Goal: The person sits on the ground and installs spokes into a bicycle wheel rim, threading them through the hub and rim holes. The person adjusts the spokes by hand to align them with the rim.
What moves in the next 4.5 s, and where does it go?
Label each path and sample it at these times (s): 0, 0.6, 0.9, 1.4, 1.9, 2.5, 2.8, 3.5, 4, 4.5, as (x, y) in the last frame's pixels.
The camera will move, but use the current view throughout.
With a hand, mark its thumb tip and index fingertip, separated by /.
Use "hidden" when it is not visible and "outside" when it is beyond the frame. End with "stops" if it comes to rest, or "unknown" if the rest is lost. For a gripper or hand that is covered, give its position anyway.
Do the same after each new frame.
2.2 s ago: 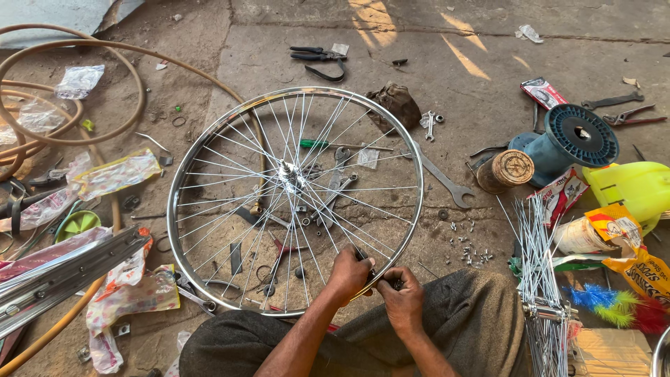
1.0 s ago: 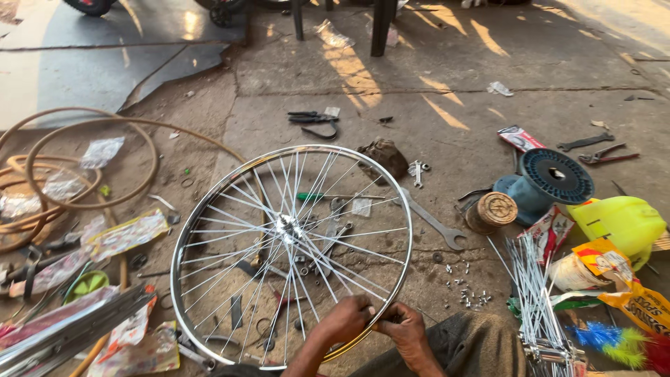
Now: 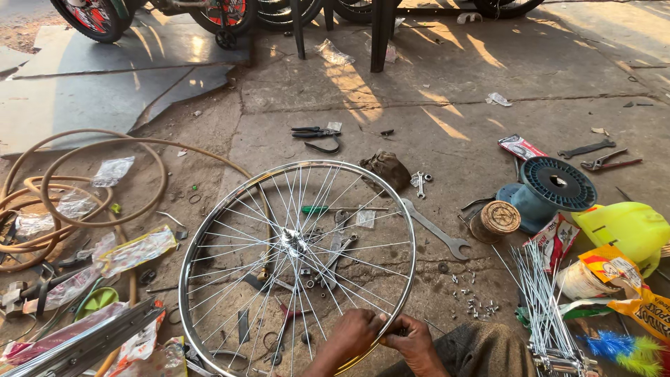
silver spoked bicycle wheel: (296, 264) (298, 265) (298, 264) (299, 266) (288, 272) (284, 275) (283, 278) (284, 276) (299, 266) (297, 266)
left hand: (376, 319)/(370, 335) (380, 323)/(373, 340) (382, 323)/(379, 337) (383, 328)/(379, 343) (360, 333)/(352, 322) (356, 341)/(363, 345) (368, 340)/(363, 342) (371, 340)/(370, 353) (375, 336)/(373, 347) (372, 330)/(372, 343)
right hand: (381, 337)/(386, 331) (382, 338)/(388, 332) (382, 339)/(389, 333) (383, 342)/(387, 336) (366, 359)/(366, 352) (397, 342)/(392, 338) (395, 341)/(392, 334) (396, 339)/(396, 334) (402, 340)/(399, 336) (387, 345)/(389, 339)

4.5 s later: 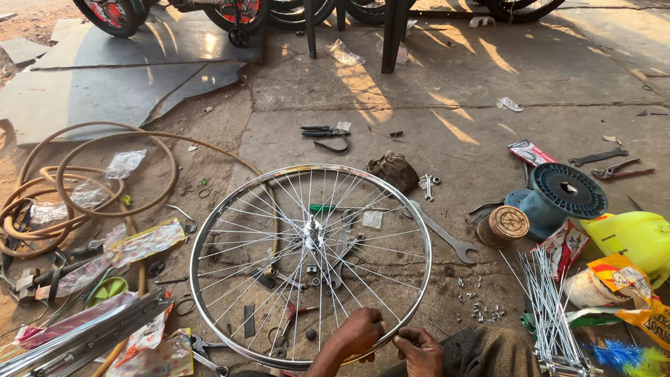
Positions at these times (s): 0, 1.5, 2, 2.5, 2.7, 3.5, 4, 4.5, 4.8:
right hand: (395, 337)/(398, 331) (381, 336)/(387, 338) (387, 334)/(393, 338) (384, 332)/(386, 338) (385, 335)/(386, 333) (390, 334)/(390, 333) (390, 337)/(390, 336) (395, 338)/(392, 334) (396, 334)/(393, 333)

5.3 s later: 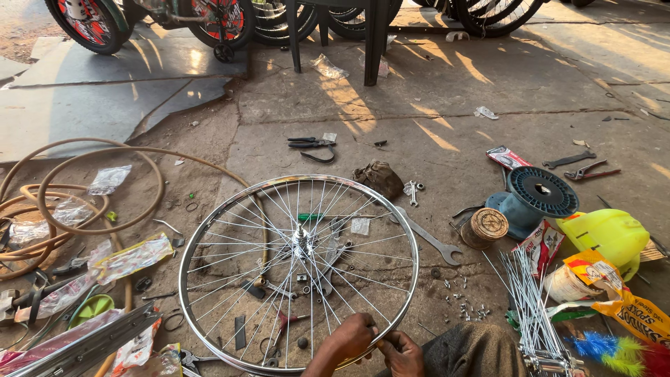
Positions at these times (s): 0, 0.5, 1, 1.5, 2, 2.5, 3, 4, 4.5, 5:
silver spoked bicycle wheel: (299, 268) (301, 265) (297, 267) (293, 269) (292, 268) (280, 273) (277, 284) (259, 282) stops
left hand: (377, 328)/(376, 340) (372, 328)/(369, 342) (367, 329)/(366, 342) (369, 334)/(369, 342) (361, 330)/(356, 345) (320, 358)/(317, 364) (293, 300)/(294, 316) (278, 297)/(282, 312) (285, 298)/(284, 305) (294, 341)/(294, 335)
right hand: (378, 337)/(375, 335) (379, 340)/(376, 335) (377, 341)/(376, 337) (372, 344)/(372, 339) (368, 344)/(368, 340) (358, 344)/(357, 347) (333, 259)/(340, 265) (333, 325)/(343, 338) (341, 313)/(352, 315) (343, 336)/(338, 333)

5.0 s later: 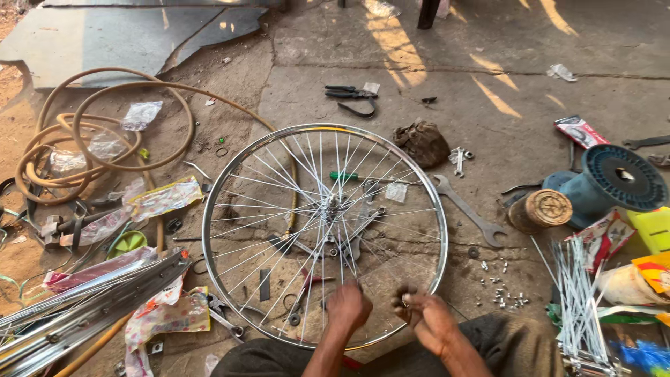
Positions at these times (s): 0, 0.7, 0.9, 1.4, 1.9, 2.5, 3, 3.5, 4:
left hand: (358, 295)/(357, 288) (391, 304)/(387, 300) (392, 305)/(388, 298) (400, 297)/(393, 290) (400, 296)/(394, 292) (399, 293)/(394, 291) (400, 292)/(394, 291) (405, 300)/(403, 307) (408, 298)/(405, 306)
right hand: (404, 297)/(398, 293) (424, 312)/(419, 310) (417, 317)/(416, 316) (411, 315)/(414, 308) (403, 314)/(414, 301) (404, 311)/(414, 302) stops

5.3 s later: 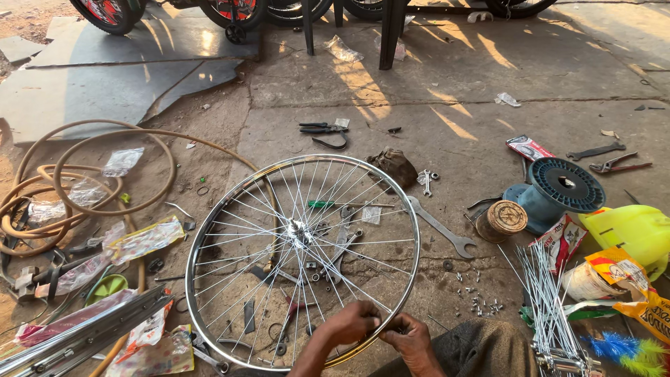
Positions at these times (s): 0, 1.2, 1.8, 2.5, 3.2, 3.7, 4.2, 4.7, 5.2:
left hand: (383, 320)/(379, 331) (349, 334)/(356, 332) (373, 340)/(373, 341) (378, 318)/(380, 329) (387, 323)/(387, 335) (384, 322)/(383, 335) (382, 320)/(383, 335) stops
right hand: (381, 329)/(385, 330) (407, 326)/(401, 322) (410, 321)/(405, 314) (401, 330)/(398, 324) (406, 334)/(403, 328) (390, 339)/(392, 334) stops

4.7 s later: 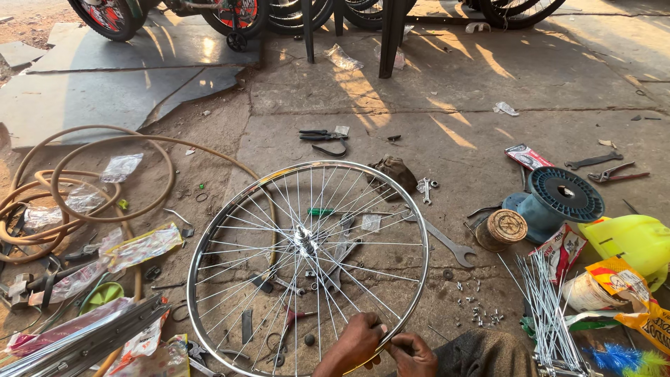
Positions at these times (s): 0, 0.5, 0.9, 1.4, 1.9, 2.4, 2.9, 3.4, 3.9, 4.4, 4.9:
silver spoked bicycle wheel: (308, 263) (306, 263) (307, 263) (307, 264) (307, 263) (305, 265) (303, 264) (303, 265) (303, 267) (299, 268) (297, 271)
left hand: (383, 325)/(384, 339) (381, 323)/(383, 339) (381, 323)/(384, 337) (382, 324)/(383, 338) (381, 327)/(382, 342) (384, 330)/(384, 341) (378, 328)/(376, 343) (377, 330)/(373, 345) (381, 332)/(379, 347) (370, 336)/(364, 346) (331, 321)/(321, 325)
right hand: (387, 345)/(391, 343) (386, 346)/(390, 343) (389, 342)/(392, 343) (386, 343)/(391, 339) (384, 339)/(391, 334) (385, 339)/(390, 336) (383, 344)/(388, 339) (386, 343)/(389, 339) (384, 345)/(388, 340) (381, 350)/(384, 347) (399, 329)/(395, 322)

